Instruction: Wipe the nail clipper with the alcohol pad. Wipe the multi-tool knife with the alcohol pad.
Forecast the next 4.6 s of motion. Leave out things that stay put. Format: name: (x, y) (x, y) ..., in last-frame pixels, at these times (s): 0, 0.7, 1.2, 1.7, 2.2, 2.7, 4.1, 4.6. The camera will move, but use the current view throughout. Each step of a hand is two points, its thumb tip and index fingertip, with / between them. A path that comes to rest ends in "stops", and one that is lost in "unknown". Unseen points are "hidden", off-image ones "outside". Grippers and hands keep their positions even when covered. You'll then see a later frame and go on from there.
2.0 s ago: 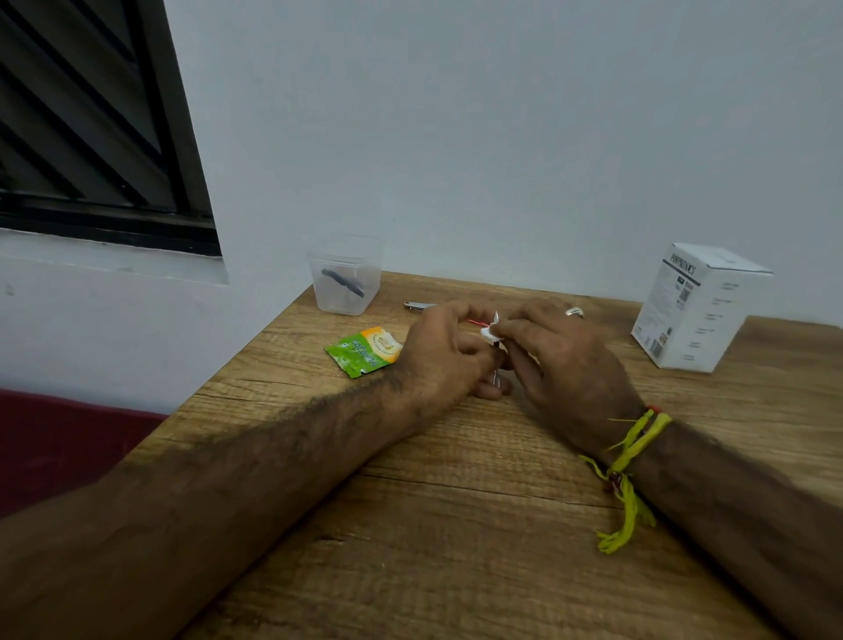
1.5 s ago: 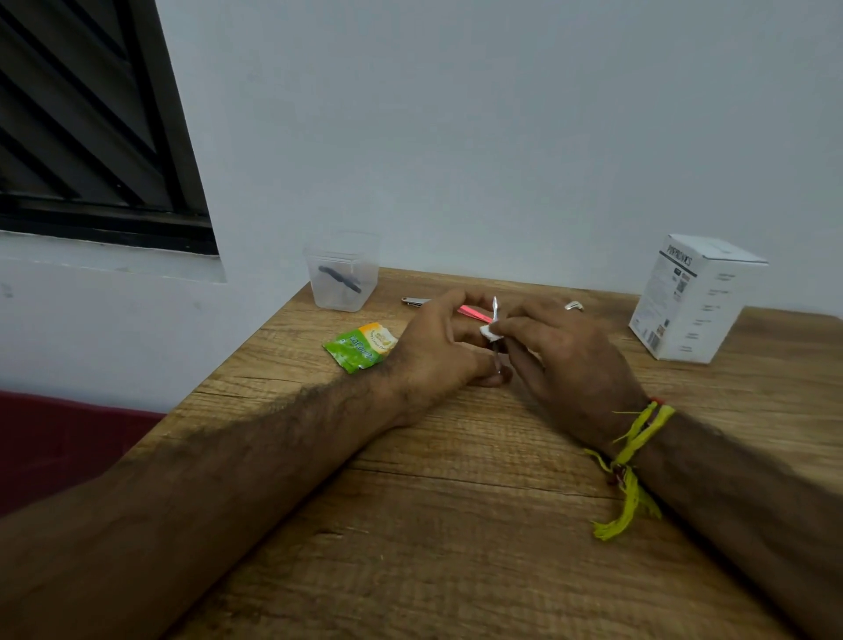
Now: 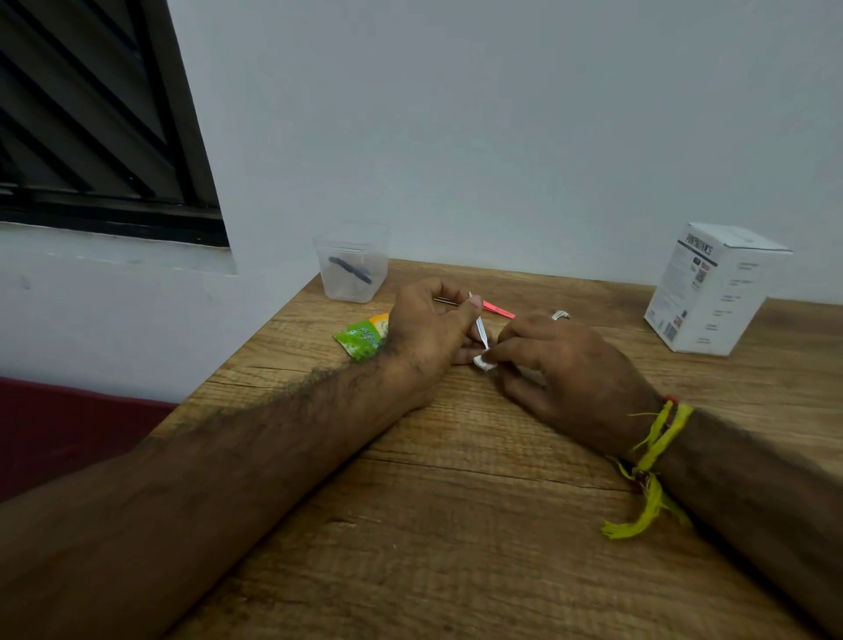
small white alcohol pad: (483, 363) (483, 325) (486, 310) (523, 280) (527, 285) (538, 274) (491, 298) (486, 302)
silver nail clipper with yellow lever and fold-out blade: (433, 294) (433, 294) (433, 294) (433, 294) (452, 297) (488, 285) (484, 320) (482, 321)
thin metal manicure tool: (481, 329) (445, 288) hidden hidden hidden hidden hidden hidden
left hand: (476, 301)/(470, 305) (443, 284)/(436, 256) (350, 211)/(347, 199) (423, 207)/(418, 196) (438, 300)/(435, 294) (479, 295)/(492, 287) (495, 339)/(494, 319) (497, 341)/(498, 320)
right hand: (499, 372)/(489, 363) (496, 338)/(485, 327) (499, 321)/(490, 316) (532, 288)/(526, 284) (537, 296)/(526, 285) (547, 281)/(542, 275) (503, 310)/(491, 297) (500, 312)/(490, 305)

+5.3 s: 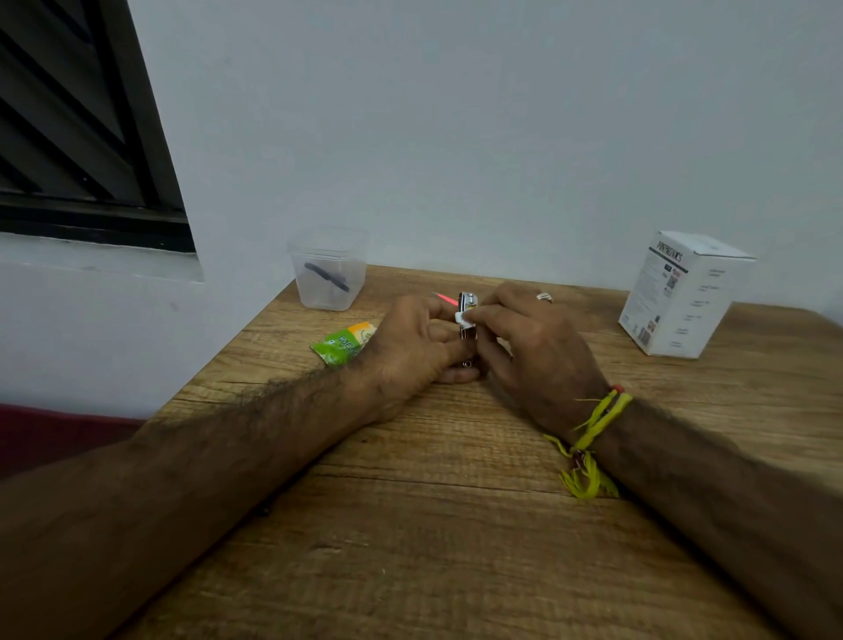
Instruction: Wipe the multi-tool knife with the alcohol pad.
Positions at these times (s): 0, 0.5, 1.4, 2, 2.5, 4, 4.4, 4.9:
small white alcohol pad: (464, 319) (467, 326) (459, 346) (461, 356) (482, 306) hidden (506, 328) (524, 305)
silver nail clipper with yellow lever and fold-out blade: (468, 329) (472, 325) (463, 326) (455, 316) (453, 313) (463, 313) (458, 322) (481, 344)
left hand: (479, 345)/(475, 325) (477, 358)/(478, 328) (468, 371)/(475, 329) (460, 321)/(457, 315) (465, 322)/(461, 313) (470, 328)/(466, 326) (470, 333)/(466, 331) (490, 369)/(486, 362)
right hand: (478, 319)/(467, 310) (479, 327)/(467, 320) (481, 350)/(464, 342) (477, 358)/(463, 348) (491, 320)/(479, 316) (465, 344)/(468, 343) (499, 295)/(497, 307) (528, 267)/(516, 287)

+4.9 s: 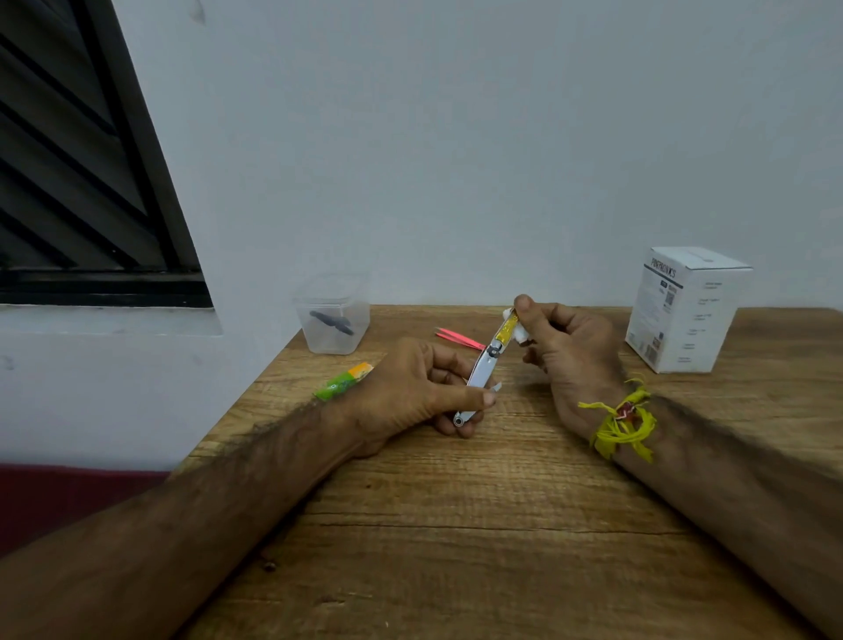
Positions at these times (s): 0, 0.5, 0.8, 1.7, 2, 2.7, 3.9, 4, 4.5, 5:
small white alcohol pad: (520, 333) (495, 351) (527, 324) (506, 347) (510, 327) (464, 323) (462, 320) (463, 327) (466, 331) (454, 352)
silver nail clipper with yellow lever and fold-out blade: (479, 377) (472, 366) (492, 336) (480, 369) (471, 358) (466, 357) (465, 356) (469, 360) (467, 356) (462, 362)
left hand: (491, 401)/(487, 394) (488, 391)/(486, 384) (489, 403)/(483, 407) (477, 367)/(499, 370) (479, 361)/(493, 355) (468, 353)/(479, 332) (467, 362)/(481, 342) (467, 369)/(481, 345) (468, 370)/(479, 349) (464, 373)/(477, 361)
right hand: (519, 296)/(511, 316) (485, 319)/(477, 338) (518, 283)/(511, 306) (494, 308)/(476, 328) (514, 313)/(512, 311) (486, 326)/(473, 312) (482, 326)/(473, 314) (483, 333)/(471, 321) (485, 337)/(475, 326) (479, 350)/(466, 339)

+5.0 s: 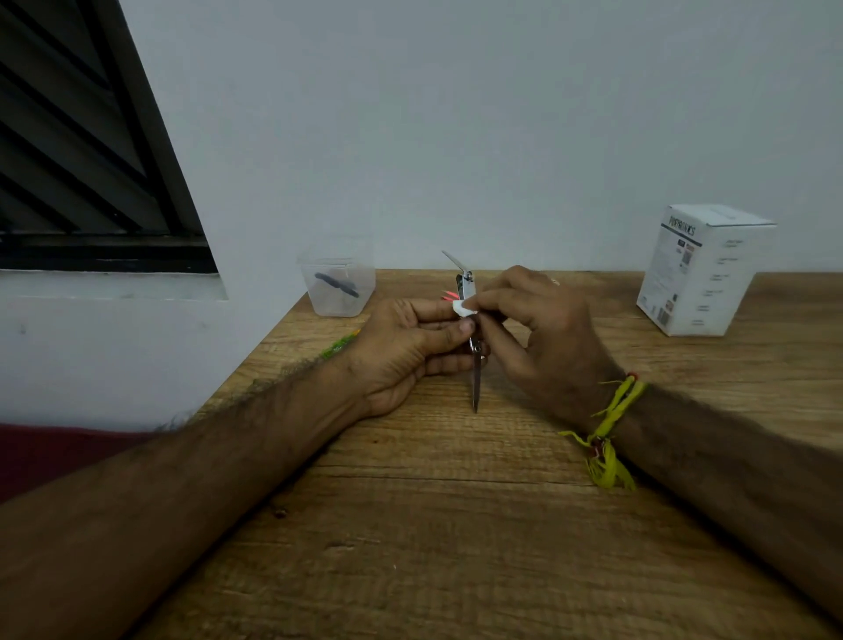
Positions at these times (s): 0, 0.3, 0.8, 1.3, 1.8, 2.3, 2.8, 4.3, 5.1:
small white alcohol pad: (462, 307) (469, 304) (461, 304) (448, 331) (454, 332) (454, 340) (456, 342) (461, 373) (470, 343)
silver nail clipper with yellow lever and fold-out blade: (470, 318) (475, 311) (461, 304) (452, 311) (458, 314) stops
left hand: (472, 330)/(485, 318) (471, 323)/(484, 309) (449, 287)/(473, 308) (452, 300)/(466, 313) (460, 305)/(463, 322) (456, 309)/(455, 327) (459, 307)/(459, 316) (455, 311)/(457, 318) (457, 308)/(455, 292)
right hand: (488, 306)/(475, 295) (491, 301)/(478, 290) (479, 300)/(468, 293) (471, 325)/(457, 317) (471, 327)/(458, 324) (471, 341)/(459, 335) (474, 344)/(464, 333) (474, 380)/(460, 373) (491, 343)/(479, 339)

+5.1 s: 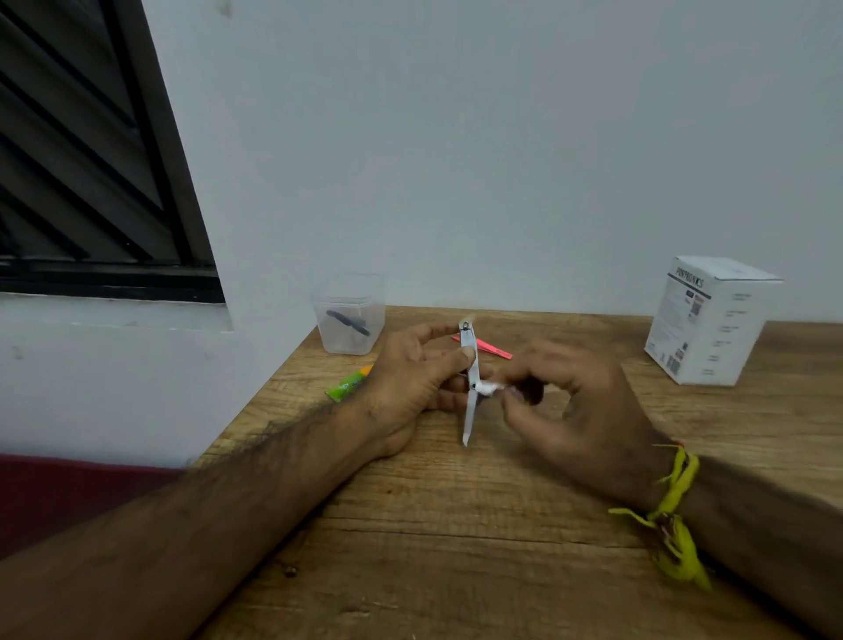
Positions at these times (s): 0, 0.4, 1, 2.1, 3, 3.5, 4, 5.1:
small white alcohol pad: (489, 388) (519, 329) (527, 308) (500, 319) (515, 321) (503, 330) (500, 329) (506, 335)
silver nail clipper with yellow lever and fold-out blade: (472, 359) (494, 384) (486, 402) (491, 392) (515, 409) (503, 401) (495, 393) (500, 393)
left hand: (474, 351)/(471, 333) (504, 357)/(530, 349) (496, 344)/(528, 360) (502, 341)/(527, 378) (543, 385)/(563, 356) (530, 376)/(538, 335) (517, 367)/(538, 343) (518, 370)/(534, 340)
right hand: (509, 389)/(498, 385) (529, 339)/(521, 329) (541, 319)/(532, 310) (522, 325)/(515, 315) (540, 322)/(529, 309) (531, 334)/(518, 320) stops

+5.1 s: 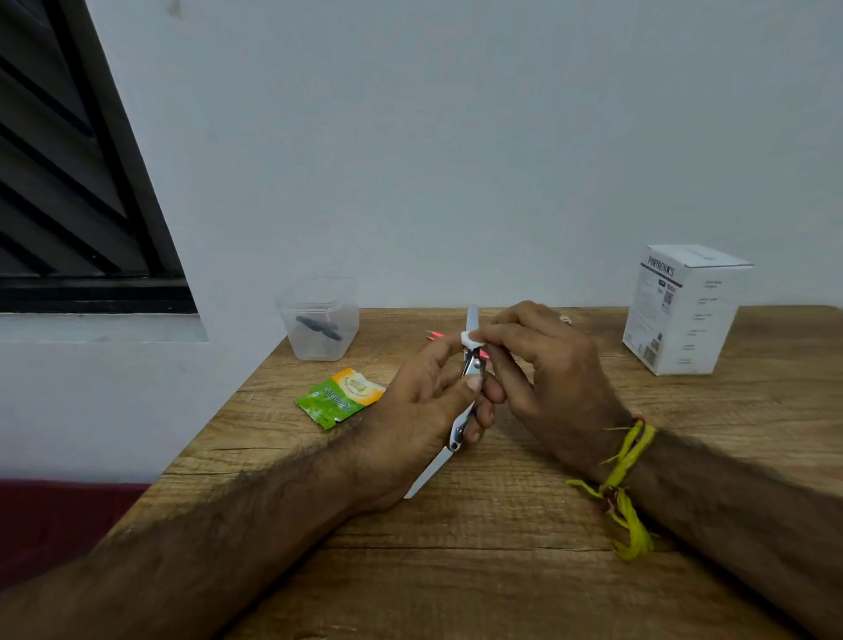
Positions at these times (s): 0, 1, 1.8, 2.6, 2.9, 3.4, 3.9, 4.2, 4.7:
small white alcohol pad: (470, 339) (443, 365) (469, 334) (454, 335) (454, 343) (453, 351) (458, 349) (457, 353) (451, 366)
silver nail clipper with yellow lever and fold-out blade: (465, 400) (441, 391) (469, 388) (465, 378) (464, 380) (463, 382) (458, 373) stops
left hand: (481, 376)/(497, 343) (451, 364)/(476, 351) (468, 367)/(492, 353) (459, 365)/(475, 351) (460, 366)/(476, 355) (460, 367)/(475, 355) (452, 352)/(469, 343) (450, 353)/(467, 345) (443, 349)/(462, 346)
right hand: (494, 338)/(475, 325) (467, 365)/(454, 353) (487, 338)/(477, 325) (479, 340)/(466, 329) (477, 346)/(466, 335) (477, 355)/(466, 343) (481, 353)/(472, 341) (477, 356)/(468, 344) (470, 371)/(460, 360)

